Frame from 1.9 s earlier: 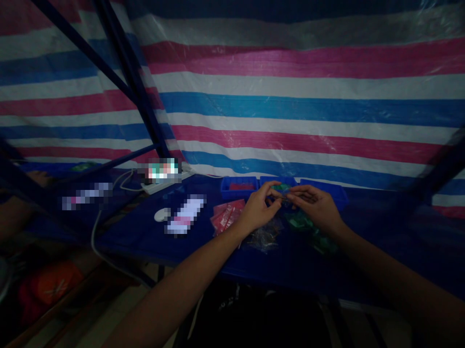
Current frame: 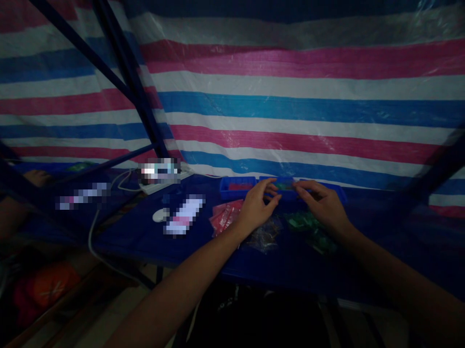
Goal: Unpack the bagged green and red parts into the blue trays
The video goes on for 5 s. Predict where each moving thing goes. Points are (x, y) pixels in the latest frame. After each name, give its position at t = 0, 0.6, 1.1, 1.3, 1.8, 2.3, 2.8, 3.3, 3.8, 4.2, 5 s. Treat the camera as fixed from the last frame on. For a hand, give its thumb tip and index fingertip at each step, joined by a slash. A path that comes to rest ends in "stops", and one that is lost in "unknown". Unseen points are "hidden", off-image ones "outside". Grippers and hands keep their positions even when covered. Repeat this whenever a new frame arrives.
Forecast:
small clear plastic bag: hidden hidden (269, 223) (275, 212) (284, 202) (286, 200) (284, 196) stops
left hand: (280, 197)/(279, 181) (268, 200)/(273, 197) (268, 199)/(272, 198) (271, 195)/(275, 194) (282, 204)/(285, 191) (287, 207)/(289, 196) (280, 196)/(282, 197) (281, 197)/(284, 193) (281, 204)/(281, 198) (281, 201)/(279, 189) (279, 199)/(283, 196)
right hand: (300, 190)/(293, 186) (288, 214)/(282, 207) (275, 228)/(268, 225) (282, 208)/(278, 208) (290, 197)/(288, 194) (292, 195)/(294, 191) (292, 194)/(289, 191) (289, 200)/(287, 196) stops

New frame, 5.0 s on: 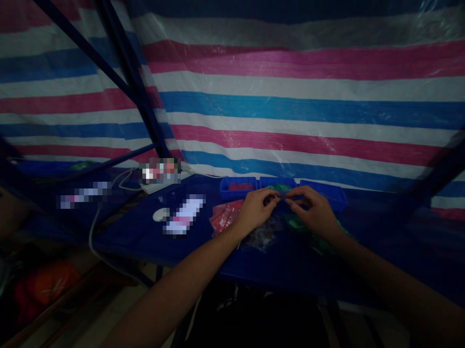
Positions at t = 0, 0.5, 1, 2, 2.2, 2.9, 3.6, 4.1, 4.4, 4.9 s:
small clear plastic bag: (283, 200) (304, 188) hidden hidden hidden hidden hidden hidden hidden hidden
small clear plastic bag: hidden hidden hidden (270, 223) (278, 205) (282, 199) (282, 199) (286, 201) (284, 197) (281, 202)
left hand: (280, 200)/(283, 197) (278, 198)/(275, 175) (274, 194)/(274, 174) (271, 191)/(275, 177) (279, 197)/(281, 192) (280, 202)/(282, 189) (281, 201)/(280, 186) (286, 205)/(287, 197) (280, 197)/(282, 194) (280, 200)/(284, 196)
right hand: (289, 202)/(286, 198) (299, 194)/(301, 178) (274, 256)/(260, 226) (276, 219)/(270, 217) (284, 204)/(284, 199) (286, 202)/(287, 194) (288, 201)/(288, 194) (288, 200)/(289, 193) (290, 196)/(290, 191) (287, 203)/(286, 199)

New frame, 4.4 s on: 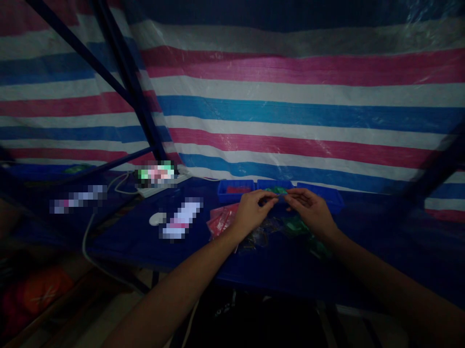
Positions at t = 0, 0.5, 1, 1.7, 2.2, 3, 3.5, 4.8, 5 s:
small clear plastic bag: (282, 200) (279, 205) (278, 205) (282, 199) (280, 197) (273, 204) (279, 208) hidden hidden
left hand: (278, 200)/(279, 197) (278, 203)/(282, 199) (278, 205)/(279, 199) (279, 202)/(280, 191) (277, 200)/(277, 193) (272, 194)/(278, 194) (280, 208)/(279, 190) (272, 196)/(272, 187) (272, 195)/(272, 186)
right hand: (288, 200)/(287, 194) (285, 206)/(284, 202) (285, 206)/(284, 202) (289, 202)/(288, 197) (289, 203)/(284, 199) (280, 218)/(270, 212) (284, 206)/(280, 200) (278, 227)/(270, 214) (266, 256)/(252, 238)

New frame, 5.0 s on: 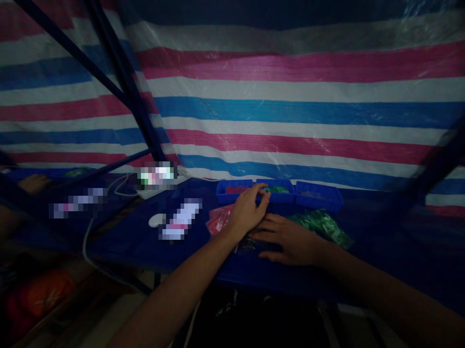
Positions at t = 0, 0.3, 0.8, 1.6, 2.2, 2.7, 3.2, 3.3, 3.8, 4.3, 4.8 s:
small clear plastic bag: hidden (257, 234) (275, 212) (276, 203) (277, 203) (283, 203) (279, 204) (279, 204) (278, 205) (275, 207) (275, 209)
left hand: (270, 195)/(271, 186) (270, 195)/(271, 187) (277, 200)/(279, 192) (275, 201)/(275, 188) (277, 202)/(277, 189) (277, 201)/(279, 191) (277, 203)/(280, 199) (275, 201)/(278, 199) (277, 200)/(279, 200) (272, 199)/(282, 195) (274, 204)/(276, 188)
right hand: (265, 256)/(251, 238) (267, 243)/(254, 238) (279, 210)/(273, 207) (281, 205)/(280, 197) (281, 207)/(280, 197) (284, 202)/(286, 194) (283, 202)/(285, 192) (284, 201)/(285, 192) (282, 205)/(283, 196) (282, 209)/(278, 205) (281, 208)/(276, 203)

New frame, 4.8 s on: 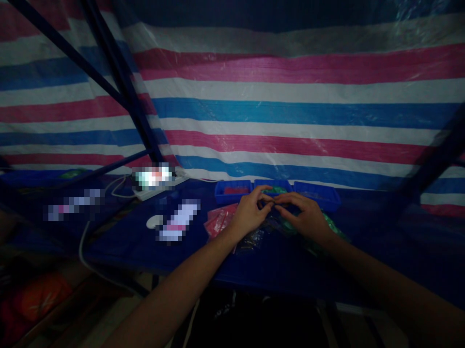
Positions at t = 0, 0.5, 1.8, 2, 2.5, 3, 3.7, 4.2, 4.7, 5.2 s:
small clear plastic bag: (273, 209) (275, 211) (312, 189) hidden hidden hidden hidden hidden hidden hidden
small clear plastic bag: hidden hidden hidden hidden hidden (257, 231) (274, 208) (275, 206) stops
left hand: (272, 205)/(274, 189) (274, 209)/(277, 192) (267, 196)/(269, 196) (267, 197)/(269, 196) (267, 197)/(267, 196) (268, 198)/(268, 197) (275, 202)/(277, 200) (274, 202)/(274, 194) (275, 207)/(274, 196) (275, 206)/(272, 194)
right hand: (279, 208)/(274, 204) (280, 208)/(277, 200) (311, 186)/(311, 182) (295, 197)/(294, 191) (264, 240)/(254, 232) (262, 240)/(254, 237) (276, 209)/(277, 204) (278, 206)/(279, 199) stops

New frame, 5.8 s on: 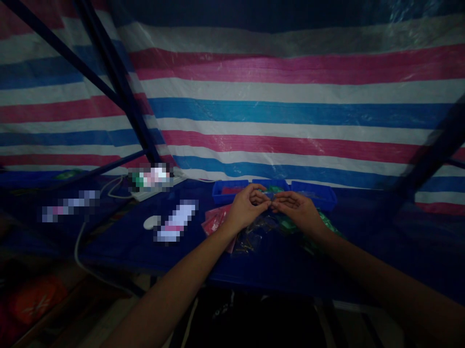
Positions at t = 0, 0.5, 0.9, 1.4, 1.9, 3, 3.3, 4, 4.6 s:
small clear plastic bag: (271, 203) (277, 197) (272, 198) (271, 210) (271, 209) (295, 196) hidden hidden hidden
small clear plastic bag: hidden hidden hidden hidden hidden hidden hidden (253, 238) (261, 226)
left hand: (271, 204)/(267, 191) (273, 202)/(272, 195) (270, 200)/(273, 196) (270, 201)/(275, 199) (272, 209)/(274, 191) (262, 190)/(261, 179) (263, 191)/(263, 181) (263, 192)/(264, 182) (267, 194)/(272, 194)
right hand: (276, 205)/(276, 198) (280, 201)/(284, 190) (277, 203)/(279, 191) (277, 206)/(275, 204) (276, 206)/(273, 196) (291, 200)/(287, 194) (277, 222)/(270, 218) (263, 259)/(250, 245) (270, 228)/(263, 224)

